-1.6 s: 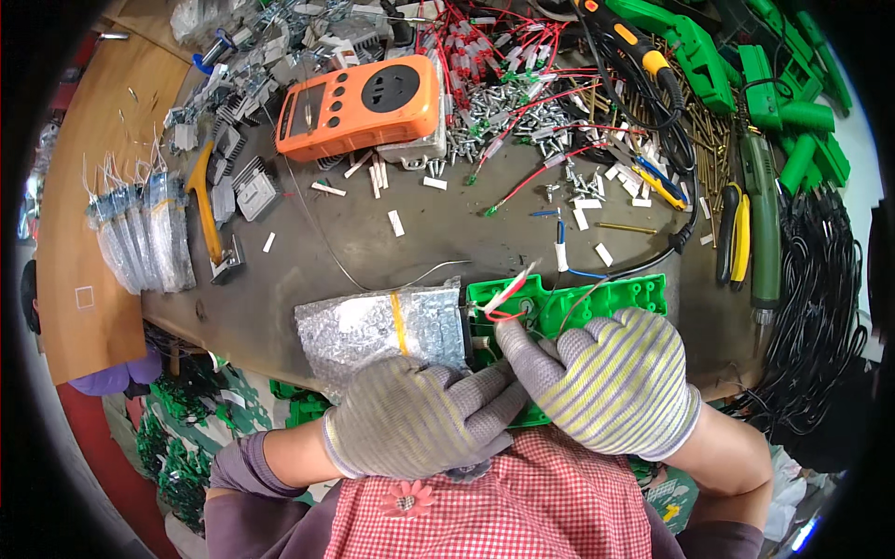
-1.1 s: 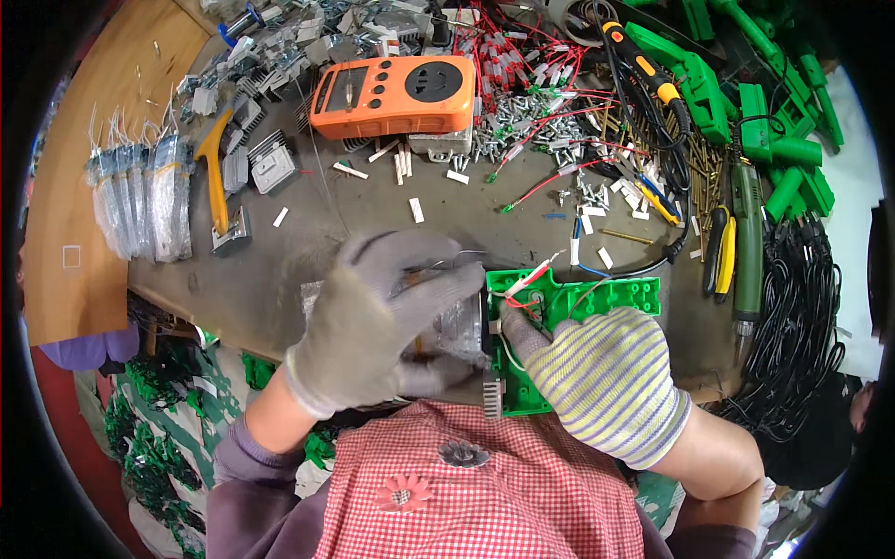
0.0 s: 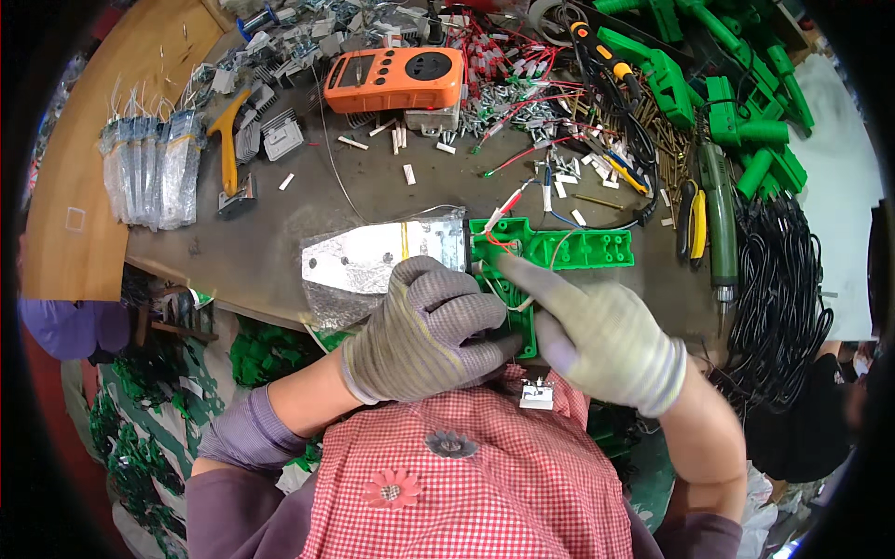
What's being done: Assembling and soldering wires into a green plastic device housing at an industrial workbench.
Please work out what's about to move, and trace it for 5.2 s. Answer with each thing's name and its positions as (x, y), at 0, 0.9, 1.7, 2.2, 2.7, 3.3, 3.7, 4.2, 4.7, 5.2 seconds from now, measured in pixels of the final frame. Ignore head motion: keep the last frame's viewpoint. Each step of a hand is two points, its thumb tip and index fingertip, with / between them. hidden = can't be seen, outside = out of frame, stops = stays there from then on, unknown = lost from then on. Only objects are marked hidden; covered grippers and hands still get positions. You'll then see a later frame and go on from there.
metal thermostat switch with gray knob: (536, 394) (531, 342) (511, 337) (514, 318) (506, 328) (512, 324) stops
black and orange soldering iron: (601, 52) (601, 52) (601, 52) (601, 52) (601, 52) (691, 62) (707, 192) (654, 194) stops
thin silver solder wire: (347, 198) (347, 198) (347, 198) (347, 198) (347, 198) (347, 198) (312, 190) (345, 193) (333, 171) (327, 173)
red and white sleeved wire: (503, 210) (503, 210) (503, 210) (503, 210) (503, 210) (503, 210) (503, 210) (503, 210) (503, 210) (533, 217)
left hand: (485, 358)/(506, 351) (504, 362)/(508, 357) (494, 369)/(503, 332) (493, 370)/(502, 350) (493, 376)/(481, 368) (432, 207)/(416, 185) (428, 256)/(422, 242) (472, 309)/(466, 280) (449, 284)/(443, 265) (503, 257)/(500, 223)
right hand: (559, 340)/(531, 283) (531, 347)/(534, 308) (514, 356)/(532, 327) (519, 358)/(515, 338) (562, 312)/(569, 279) (660, 65)/(675, 42) (742, 167)/(710, 156) (682, 167)/(653, 160) (690, 174)/(658, 162) (690, 174)/(662, 173)

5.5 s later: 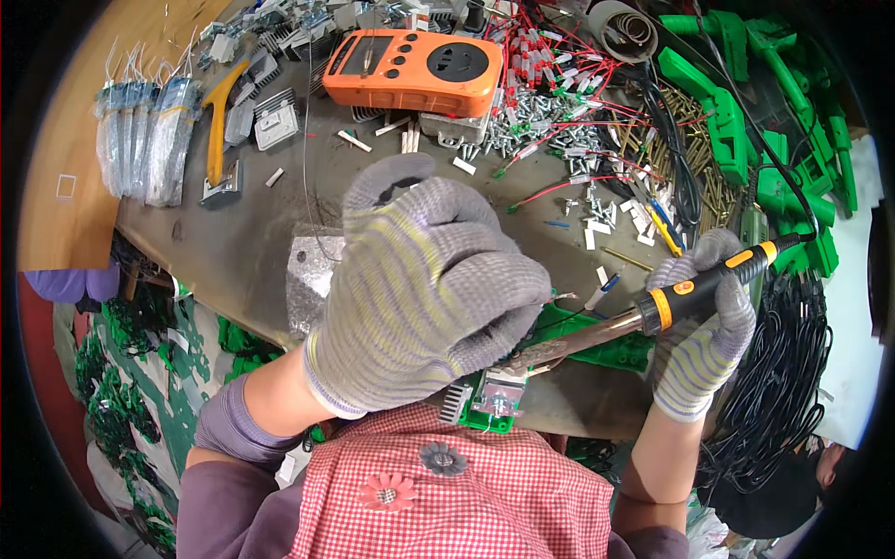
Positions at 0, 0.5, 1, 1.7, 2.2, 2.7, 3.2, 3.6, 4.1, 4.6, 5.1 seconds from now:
black and orange soldering iron: (695, 292) (699, 296) (706, 303) (732, 366) (707, 370) (707, 368) (771, 386) (769, 384) (735, 388) (701, 365) (698, 361)
thin silver solder wire: (308, 203) (304, 212) (301, 214) (298, 208) (305, 191) (311, 186) (305, 193) (306, 207) (301, 199) (306, 200) (317, 127)
red and white sleeved wire: (554, 296) (499, 346) (495, 357) (495, 359) (496, 356) (497, 353) (498, 355) hidden hidden hidden (493, 336)
left hand: (508, 304)/(520, 294) (499, 340)/(494, 324) (500, 353)/(489, 337) (496, 359)/(490, 338) (482, 356)/(488, 342) (483, 359)/(486, 345) (487, 358)/(491, 340) (523, 394)/(550, 371) (502, 383)/(512, 346) (509, 352)/(501, 331) (393, 265)/(384, 223)
right hand: (736, 273)/(704, 247) (735, 289)/(709, 257) (749, 293)/(720, 263) (764, 363)/(740, 342) (741, 372)/(715, 349) (739, 372)/(714, 353) (785, 415)/(785, 371) (792, 388)/(777, 363) (766, 388)/(741, 368) (734, 366)/(707, 343) (730, 362)/(702, 339)

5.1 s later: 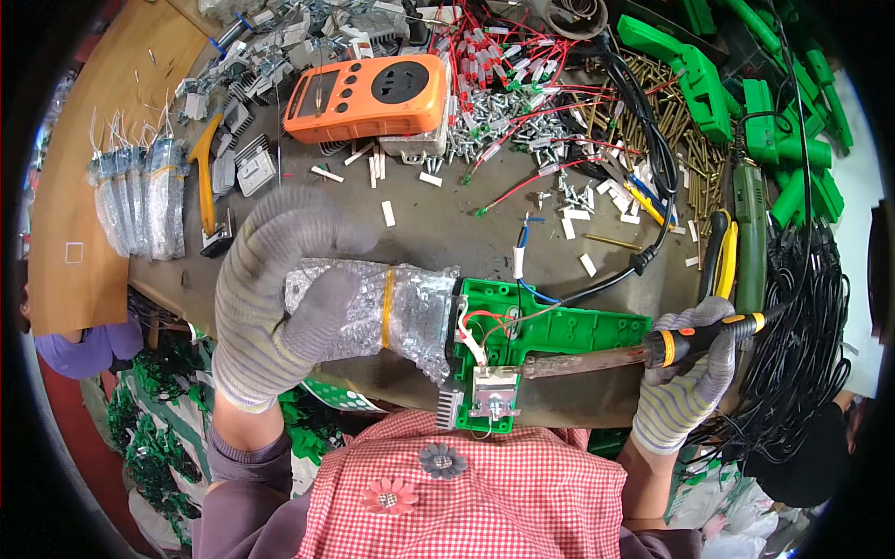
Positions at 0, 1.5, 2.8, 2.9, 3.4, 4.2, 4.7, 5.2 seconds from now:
black and orange soldering iron: (698, 338) (694, 334) (695, 338) (705, 342) (701, 342) (712, 351) (709, 351) (717, 344)
thin silver solder wire: (280, 175) (308, 229) (321, 225) (322, 227) (321, 234) (335, 233) stops
left hand: (365, 290)/(354, 252) (446, 369)/(481, 361) (506, 347)/(534, 301) (509, 352)/(539, 309) (508, 349)/(543, 314) (494, 377)/(551, 327) (493, 376)/(552, 332) (502, 366)/(548, 325)
right hand: (737, 333)/(705, 312) (732, 328)/(702, 308) (736, 325)/(701, 307) (743, 329)/(710, 307) (740, 335)/(710, 313) (746, 342)/(719, 330) (748, 342)/(722, 327) (752, 334)/(723, 319)

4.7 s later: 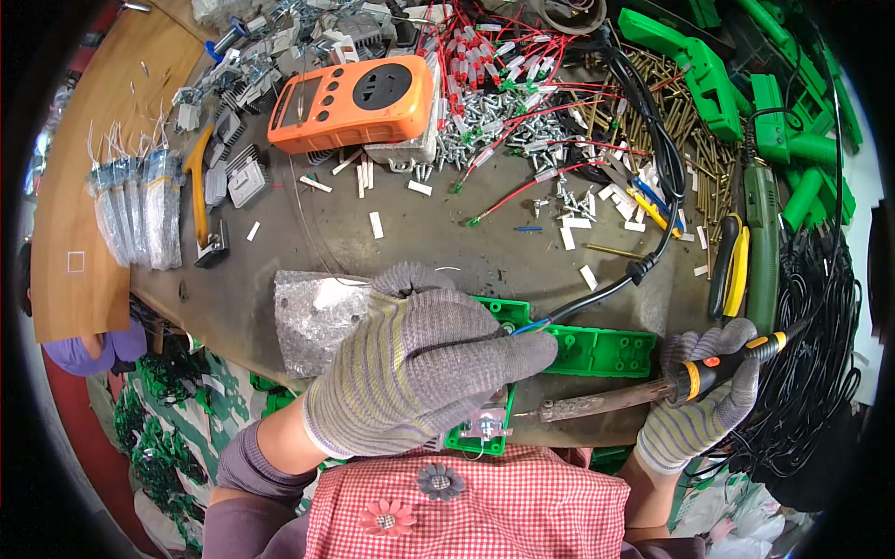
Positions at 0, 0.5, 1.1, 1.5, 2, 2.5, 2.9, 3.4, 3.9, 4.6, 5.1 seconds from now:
metal thermostat switch with gray knob: (485, 421) (485, 421) (485, 421) (485, 421) (485, 421) (496, 396) (494, 399) (497, 404) (497, 407) (478, 404) (477, 405)
black and orange soldering iron: (719, 368) (726, 360) (674, 87) (625, 44) stops
black power cord: (638, 268) (642, 263) (639, 270) (613, 282) (653, 261) (671, 239) (666, 241) (652, 272) stops
red and white sleeved wire: (461, 355) (461, 355) (461, 355) (461, 355) (461, 355) (461, 355) (461, 355) (461, 355) (461, 355) (469, 391) (472, 395)
left hand: (488, 392)/(549, 350) (497, 383)/(544, 342) (497, 370)/(534, 338) (505, 368)/(546, 332) (502, 380)/(542, 348) (491, 415)/(489, 420) (492, 419)/(482, 422) (488, 422)/(496, 429) (486, 429)/(492, 431) (461, 387)/(457, 364) (462, 390)/(453, 367)
right hand: (760, 357)/(733, 339) (764, 349)/(734, 331) (657, 119)/(663, 55) (652, 216)/(660, 183) (533, 359)/(535, 309) (527, 373)/(519, 357) (524, 384)/(522, 363) (514, 393)/(514, 372) (510, 396)/(511, 371) (488, 444)/(471, 433) (487, 445)/(470, 437)

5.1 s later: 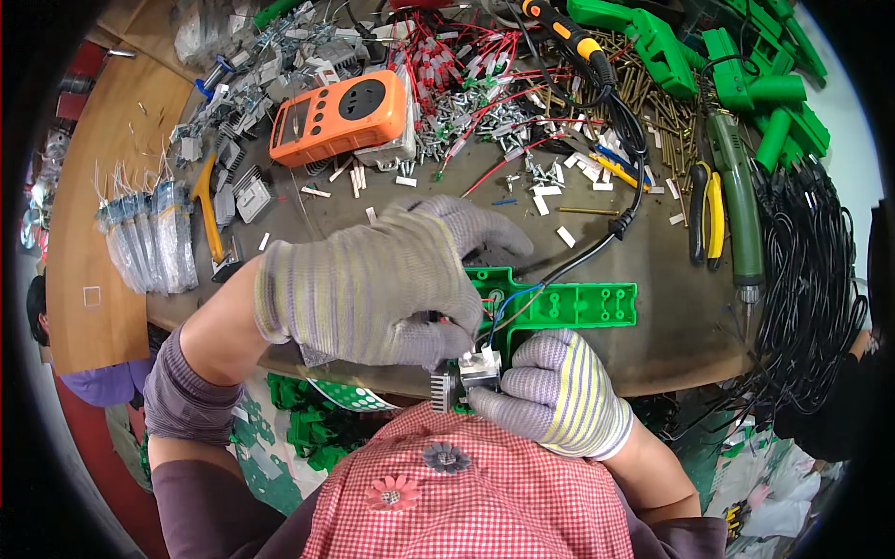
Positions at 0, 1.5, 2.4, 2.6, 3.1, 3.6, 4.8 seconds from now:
metal thermostat switch with gray knob: (477, 369) (487, 378) (487, 378) (487, 378) (487, 378) (497, 372) (496, 378)
black power cord: (621, 225) (645, 244) (635, 291) (627, 290) (640, 281) stops
red and white sleeved wire: (467, 352) hidden hidden hidden (467, 300) stops
left hand: (459, 351)/(450, 334) (528, 321)/(548, 265) (507, 343)/(520, 319) (504, 330)/(513, 310) (477, 395)/(474, 371) (483, 410)/(492, 357) (489, 414)/(487, 354)
right hand: (495, 411)/(476, 403) (659, 246)/(655, 229) (643, 300)/(643, 291) (644, 303)/(646, 293) (560, 309)/(551, 281) (523, 335)/(510, 315) (520, 404)/(493, 374)

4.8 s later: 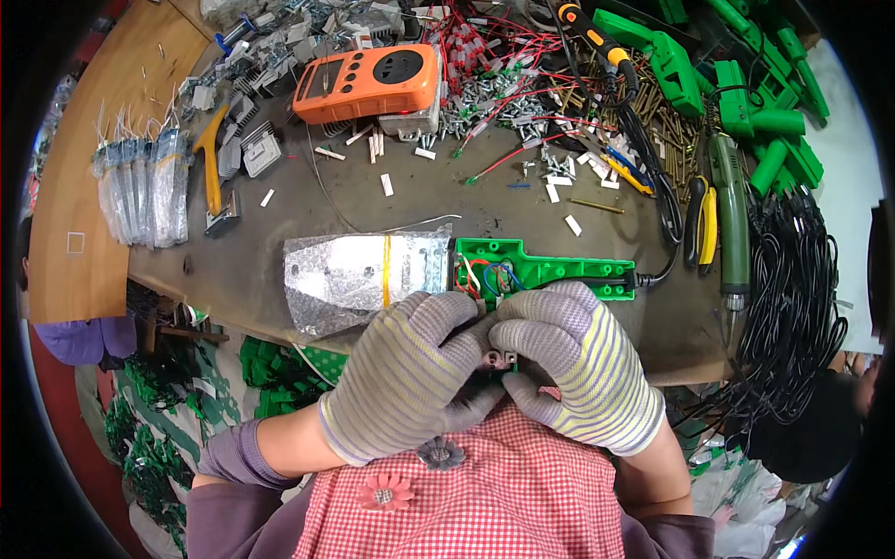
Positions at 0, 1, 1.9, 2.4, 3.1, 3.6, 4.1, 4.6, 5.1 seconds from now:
metal thermostat switch with gray knob: (496, 355) (510, 345) (504, 355) (504, 354) (492, 349) (516, 339) (506, 343) (498, 342) (514, 345)
left hand: (482, 394)/(488, 329) (475, 386)/(479, 372) (467, 356)/(466, 337) (466, 373)/(462, 338) (457, 399)/(480, 368) (482, 393)/(502, 330) (484, 375)/(491, 345) (480, 381)/(496, 349) (479, 385)/(492, 356)
right hand: (518, 383)/(498, 347) (522, 354)/(509, 319) (509, 379)/(509, 310) (505, 371)/(495, 292) (514, 365)/(497, 338) (516, 371)/(498, 281) (551, 339)/(540, 271) (483, 273)/(483, 261) (484, 278)/(484, 262)

